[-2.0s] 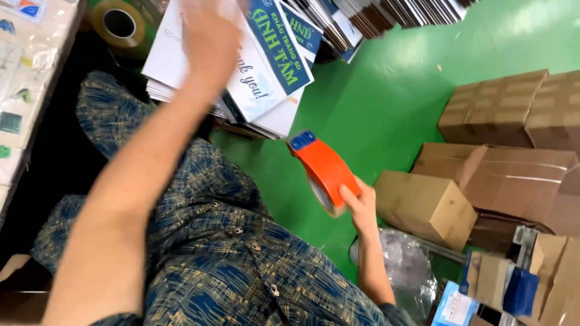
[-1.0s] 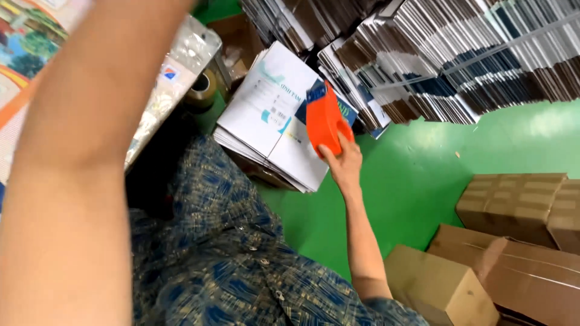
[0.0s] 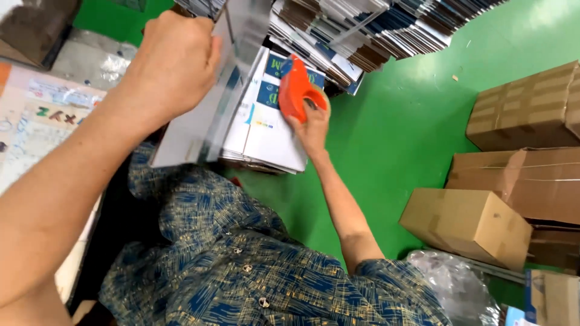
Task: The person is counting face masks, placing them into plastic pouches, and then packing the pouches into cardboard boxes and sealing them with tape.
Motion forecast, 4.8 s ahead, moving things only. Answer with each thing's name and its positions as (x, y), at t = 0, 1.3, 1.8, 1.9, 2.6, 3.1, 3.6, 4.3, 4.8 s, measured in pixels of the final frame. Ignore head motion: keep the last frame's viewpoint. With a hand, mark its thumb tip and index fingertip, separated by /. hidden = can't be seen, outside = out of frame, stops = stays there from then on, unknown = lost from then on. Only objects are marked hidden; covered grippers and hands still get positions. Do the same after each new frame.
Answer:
orange tape dispenser: (299, 91) (317, 101) (317, 101) (317, 101) (306, 99) (290, 41) (215, 48) (216, 46) (302, 62)
white and blue folding cardboard box: (216, 95) (254, 70) (252, 72) (245, 67) (235, 81) (225, 83) (236, 99) (239, 96) (224, 78)
left hand: (220, 48)/(207, 55) (247, 63)/(226, 47) (243, 87)/(188, 19) (242, 88)/(170, 15) (224, 72)/(172, 21) (216, 71)/(165, 20) (143, 54)/(170, 64) (186, 85)/(175, 69) (190, 92)/(147, 62)
right hand: (289, 119)/(304, 101) (260, 99)/(275, 50) (304, 16)/outside (307, 13)/outside (287, 116)/(292, 109) (350, 53)/(332, 47) (245, 35)/(245, 46) (232, 33)/(236, 41) (339, 55)/(337, 56)

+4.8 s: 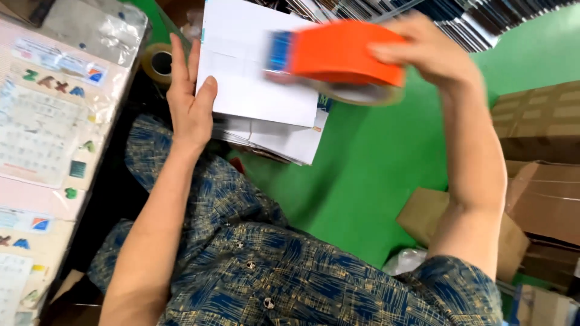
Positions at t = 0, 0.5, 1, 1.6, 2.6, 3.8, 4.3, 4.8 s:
orange tape dispenser: (340, 59) (370, 89) (337, 79) (330, 113) stops
white and blue folding cardboard box: (254, 68) (280, 61) (282, 62) (259, 52) (216, 72) (243, 99) stops
bunch of white face masks: hidden hidden hidden hidden outside (31, 96) (43, 180) (70, 173)
left hand: (212, 76)/(169, 39) (236, 83)/(259, 51) (257, 119)/(266, 54) (255, 106)/(243, 42) outside (70, 193)/(61, 163) (69, 200)/(31, 189) (108, 184)/outside
right hand: (376, 55)/(372, 54) (366, 98)/(382, 92) (319, 95)/(317, 89) (321, 100)/(306, 90) (177, 59)/(166, 29) (61, 84)/(35, 55) (67, 172)/(21, 65) (111, 176)/(68, 151)

